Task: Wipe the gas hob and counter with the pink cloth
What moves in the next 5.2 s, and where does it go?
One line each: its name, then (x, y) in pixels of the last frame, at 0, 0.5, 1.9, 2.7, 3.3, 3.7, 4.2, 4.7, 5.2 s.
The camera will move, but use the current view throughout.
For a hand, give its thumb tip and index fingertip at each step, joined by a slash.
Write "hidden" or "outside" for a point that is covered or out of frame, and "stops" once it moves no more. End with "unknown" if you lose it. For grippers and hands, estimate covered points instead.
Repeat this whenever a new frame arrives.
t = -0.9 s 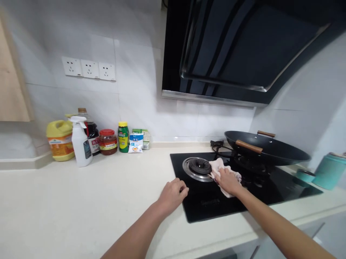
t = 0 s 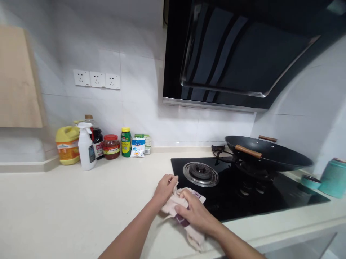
pink cloth: (183, 213) (193, 198) (173, 170) (203, 160) (224, 180) (207, 197) (179, 184) (191, 222) (179, 190)
left hand: (177, 177)/(177, 183) (173, 171)/(178, 175) (173, 181)/(171, 178) (180, 188)/(181, 189) (180, 184)/(181, 188) (182, 186)/(183, 189) (178, 183)/(178, 181) (178, 179)/(179, 189) (178, 179)/(179, 178)
right hand: (179, 208)/(182, 205) (199, 183)/(198, 186) (170, 170)/(171, 168) (199, 157)/(201, 157) (216, 177)/(217, 175) (199, 199)/(198, 194) (172, 190)/(169, 180) (190, 236)/(174, 216) (178, 191)/(174, 182)

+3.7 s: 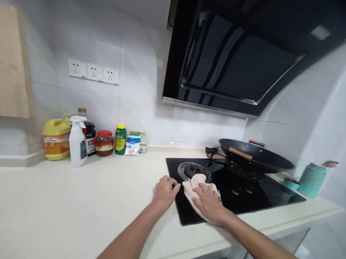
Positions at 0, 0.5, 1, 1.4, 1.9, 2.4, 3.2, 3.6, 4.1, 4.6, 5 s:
pink cloth: (201, 196) (174, 184) (186, 219) (174, 189) (173, 204) (173, 201) (171, 203) (163, 174) (157, 162) (134, 170) (157, 204)
left hand: (178, 185)/(178, 188) (173, 182)/(174, 180) (174, 178)/(174, 188) (174, 178)/(174, 177) (176, 181)/(174, 177) (183, 204)/(182, 190) (182, 209)/(181, 197) (171, 172)/(171, 167) (165, 159)/(162, 157) (143, 166)/(139, 164) (164, 199)/(165, 192)
right hand: (194, 198)/(193, 193) (167, 189)/(164, 179) (185, 233)/(170, 214) (173, 190)/(169, 181) (172, 187)/(169, 185) (180, 172)/(179, 177) (182, 168)/(180, 173) (180, 168)/(178, 172) (178, 171)/(178, 174) stops

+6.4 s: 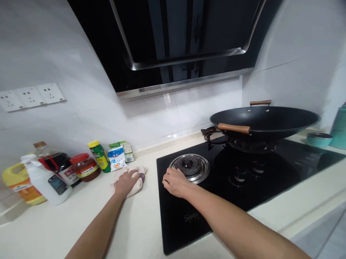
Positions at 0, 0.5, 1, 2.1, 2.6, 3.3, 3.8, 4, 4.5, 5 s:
pink cloth: (130, 181) (100, 229) outside (146, 173) (144, 222) (127, 245) (142, 188) (146, 177) (148, 187) (148, 224)
left hand: (139, 173)/(137, 171) (108, 218)/(113, 208) outside/(109, 242) (156, 167)/(153, 164) (154, 210)/(156, 200) (135, 234)/(140, 220) (151, 180)/(150, 176) (155, 170)/(153, 166) (156, 179)/(155, 174) (159, 214)/(160, 202)
right hand: (163, 181)/(165, 184) (164, 183)/(164, 185) (163, 188)/(164, 186) (159, 183)/(161, 184) (160, 181)/(162, 184) (160, 185)/(163, 187) (158, 184)/(160, 184) (158, 184)/(160, 184) (160, 179)/(160, 179) (160, 180)/(161, 183)

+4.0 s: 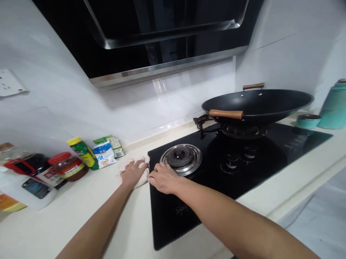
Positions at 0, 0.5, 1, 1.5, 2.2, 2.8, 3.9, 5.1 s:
pink cloth: (136, 172) (138, 182) (137, 222) (138, 185) (130, 169) (101, 205) (103, 244) (139, 187)
left hand: (145, 164)/(143, 161) (146, 174)/(145, 169) (149, 210)/(151, 197) (148, 176)/(148, 170) (136, 162)/(135, 161) (109, 194)/(111, 190) (113, 230)/(119, 217) (147, 177)/(146, 172)
right hand: (148, 179)/(150, 178) (148, 174)/(150, 173) (149, 175)/(151, 177) (149, 175)/(151, 175) (149, 176)/(152, 179) (149, 178)/(152, 181) (149, 182)/(151, 182) (148, 175)/(149, 170)

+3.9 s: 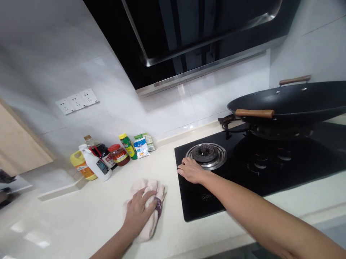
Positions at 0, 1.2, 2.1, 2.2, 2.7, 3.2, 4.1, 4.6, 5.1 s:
pink cloth: (146, 208) (169, 174) (165, 210) (165, 200) (167, 170) (161, 161) (153, 187) (173, 217) (196, 218)
left hand: (153, 200)/(156, 193) (175, 167)/(174, 163) (171, 205)/(174, 196) (171, 196)/(174, 189) (175, 164)/(174, 161) (167, 155)/(165, 154) (159, 179)/(159, 175) (181, 210)/(182, 200) (203, 213)/(208, 207)
right hand: (178, 170)/(179, 171) (177, 164)/(177, 161) (177, 168)/(177, 165) (177, 169)/(177, 165) (177, 169)/(177, 165) (177, 167)/(177, 164) (177, 169)/(177, 164) (178, 168)/(177, 163) (178, 164)/(177, 161)

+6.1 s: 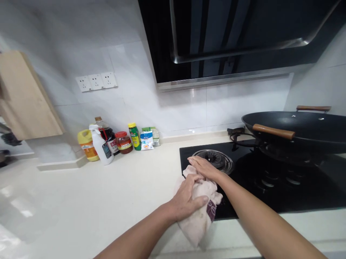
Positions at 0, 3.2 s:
left hand: (206, 198)/(205, 180) (183, 170)/(186, 168)

